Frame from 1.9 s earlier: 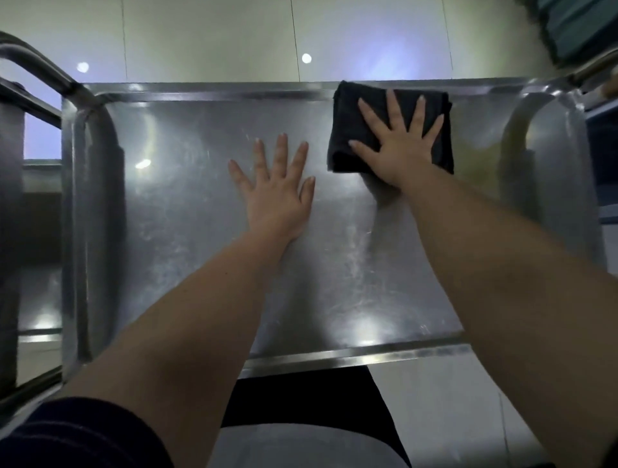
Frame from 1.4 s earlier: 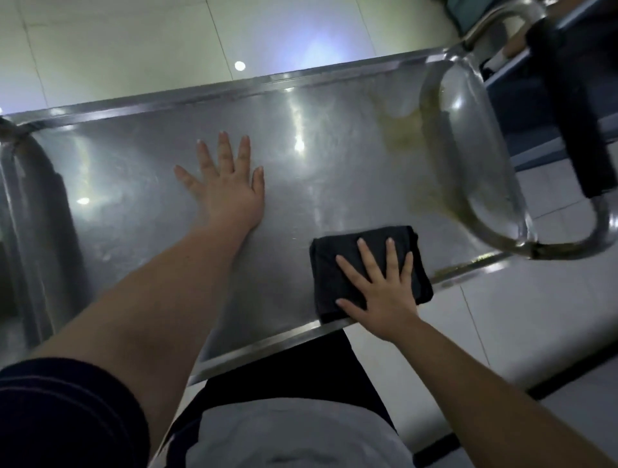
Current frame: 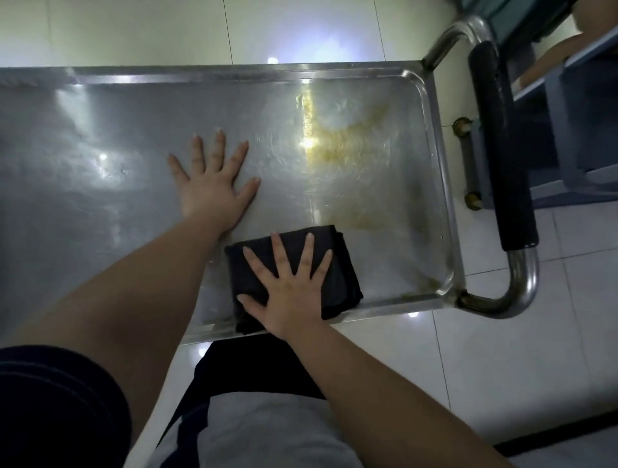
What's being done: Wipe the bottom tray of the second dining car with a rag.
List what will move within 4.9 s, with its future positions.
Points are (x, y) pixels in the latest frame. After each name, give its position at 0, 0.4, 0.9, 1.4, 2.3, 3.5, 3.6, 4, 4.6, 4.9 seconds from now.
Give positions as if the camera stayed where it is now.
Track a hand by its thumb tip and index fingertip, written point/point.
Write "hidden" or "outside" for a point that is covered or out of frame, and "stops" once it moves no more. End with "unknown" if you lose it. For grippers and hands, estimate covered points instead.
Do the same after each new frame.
folded dark gray rag: (293, 278) (402, 269) (317, 276) (420, 270) (367, 260) (358, 266) (358, 265) (340, 142) (392, 103) (315, 102)
left hand: (256, 177)/(240, 140) (265, 176)/(250, 141) (292, 179)/(275, 144) (290, 179)/(275, 144) (280, 180)/(271, 147) (276, 165)/(266, 131) (265, 146)/(253, 114) (258, 145)/(241, 112) (260, 140)/(248, 109) (255, 140)/(242, 109)
right hand: (242, 297)/(252, 247) (362, 272)/(375, 235) (270, 301)/(272, 253) (380, 274)/(393, 238) (321, 280)/(328, 238) (312, 276)/(324, 238) (313, 274)/(324, 237) (295, 143)/(310, 105) (353, 102)/(373, 70) (267, 114)/(276, 75)

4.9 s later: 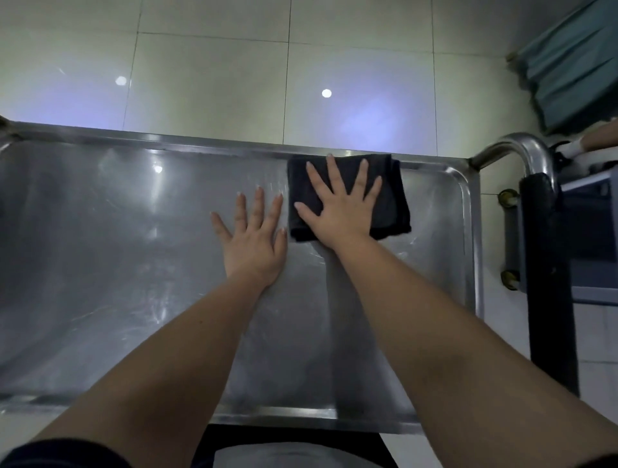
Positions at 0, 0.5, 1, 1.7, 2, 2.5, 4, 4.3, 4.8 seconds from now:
folded dark gray rag: (348, 197) (434, 205) (434, 239) (430, 246) (434, 244) (417, 374) (337, 189) (319, 356) (320, 185)
left hand: (280, 226)/(274, 193) (282, 224)/(277, 191) (338, 285)/(337, 251) (338, 286)/(336, 251) (343, 280)/(341, 244) (308, 282)/(308, 248) (256, 262)/(257, 228) stops
right hand: (297, 203)/(313, 164) (395, 204)/(415, 171) (392, 242)/(412, 206) (387, 244)/(406, 207) (387, 246)/(409, 208) (371, 373)/(390, 329) (289, 196)/(311, 160) (270, 365)/(290, 321) (275, 182)/(295, 148)

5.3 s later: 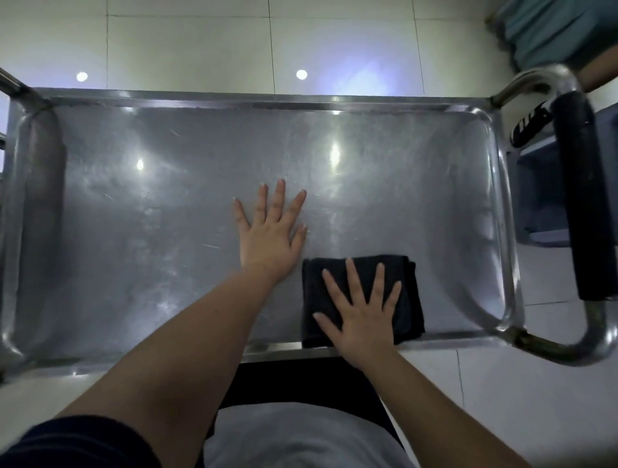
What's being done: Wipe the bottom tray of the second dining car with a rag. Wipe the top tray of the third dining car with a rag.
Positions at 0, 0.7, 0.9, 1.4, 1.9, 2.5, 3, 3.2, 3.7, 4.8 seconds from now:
folded dark gray rag: (361, 301) (345, 324) (348, 331) (365, 452) outside (298, 434) (320, 300) (314, 303) (321, 257) (318, 239)
left hand: (304, 223)/(299, 190) (320, 291)/(329, 276) (328, 294)/(334, 287) (314, 452)/(322, 423) outside (274, 430)/(280, 417) (297, 285)/(296, 281) (287, 262)/(286, 247) (281, 241)/(279, 223) (279, 243)/(276, 225)
right hand: (315, 314)/(326, 275) (381, 328)/(378, 313) (397, 329)/(389, 322) (422, 443)/(405, 434) outside (330, 428)/(321, 421) (332, 282)/(332, 277) (306, 289)/(311, 267) (296, 256)/(302, 233) (292, 241)/(302, 218)

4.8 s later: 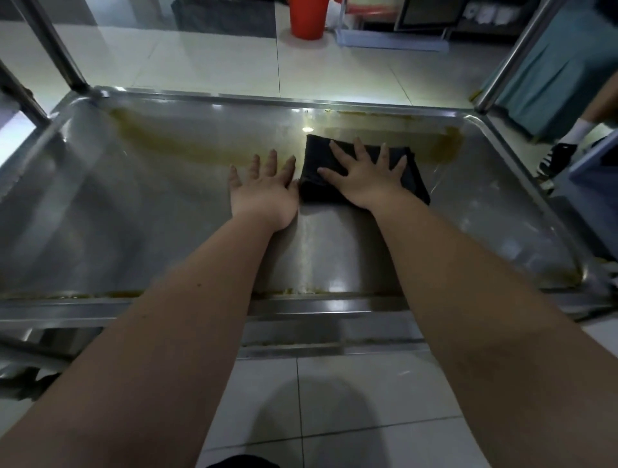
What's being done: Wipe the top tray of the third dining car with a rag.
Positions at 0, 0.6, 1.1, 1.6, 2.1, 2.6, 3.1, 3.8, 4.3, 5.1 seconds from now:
folded dark gray rag: (362, 174) (379, 255) (453, 254) (538, 260) (529, 269) (525, 276) (524, 277) (479, 222) (439, 177) (467, 170)
left hand: (295, 176)/(290, 152) (294, 180)/(290, 156) (347, 177)/(351, 145) (401, 200)/(391, 174) (391, 197)/(384, 171) (391, 198)/(383, 173) (390, 196)/(381, 170) (385, 194)/(377, 167) (383, 193)/(375, 161) (391, 190)/(388, 167)
right hand: (318, 170)/(332, 143) (328, 263)/(339, 212) (401, 252)/(411, 209) (491, 255)/(498, 216) (484, 271)/(490, 227) (483, 272)/(498, 233) (477, 286)/(480, 239) (439, 229)/(437, 192) (400, 176)/(402, 150) (437, 170)/(434, 143)

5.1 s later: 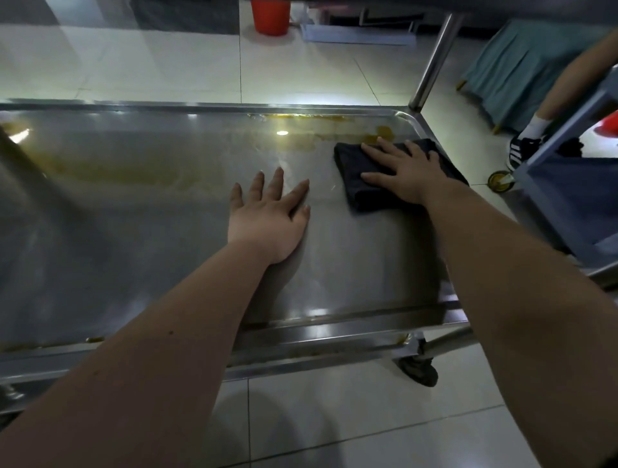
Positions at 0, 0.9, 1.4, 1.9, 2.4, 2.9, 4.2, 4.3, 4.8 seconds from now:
folded dark gray rag: (396, 175) (395, 159) (434, 264) (376, 175) (392, 270) (312, 242) (292, 212) (285, 271) (279, 279)
left hand: (307, 202)/(307, 175) (304, 201)/(305, 175) (305, 204)/(305, 176) (302, 201)/(299, 172) (283, 191)/(283, 168) (216, 192)/(211, 164) (208, 190)/(209, 162) (206, 192)/(208, 165) (107, 205)/(111, 176)
right hand: (363, 176)/(363, 146) (362, 162)/(365, 137) (398, 276)/(394, 225) (337, 180)/(344, 152) (342, 285)/(348, 231) (265, 247)/(267, 205) (246, 219)/(255, 181) (235, 280)/(241, 228) (228, 298)/(240, 240)

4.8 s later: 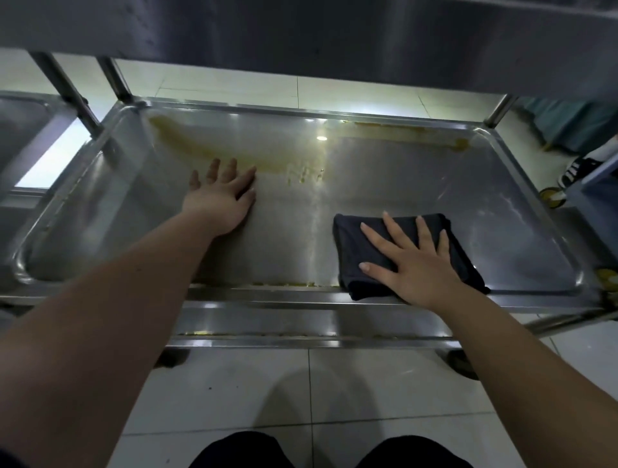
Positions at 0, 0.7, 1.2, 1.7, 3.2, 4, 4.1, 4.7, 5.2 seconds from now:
folded dark gray rag: (403, 255) (327, 165) (324, 245) (321, 174) (284, 253) (231, 247) (224, 254) (237, 158) (226, 222)
left hand: (253, 188)/(252, 165) (253, 190)/(254, 166) (251, 188)/(251, 164) (251, 188)/(251, 165) (258, 196)/(263, 174) (290, 255)/(268, 203) (286, 264)/(264, 211) (283, 161)/(266, 128) (278, 227)/(264, 182)
right hand: (364, 265)/(365, 223) (281, 164)/(299, 141) (284, 258)/(286, 214) (279, 178)/(290, 152) (255, 248)/(262, 212) (299, 194)/(304, 172) (288, 180)/(292, 160) (297, 178)/(297, 158) (291, 178)/(296, 158)

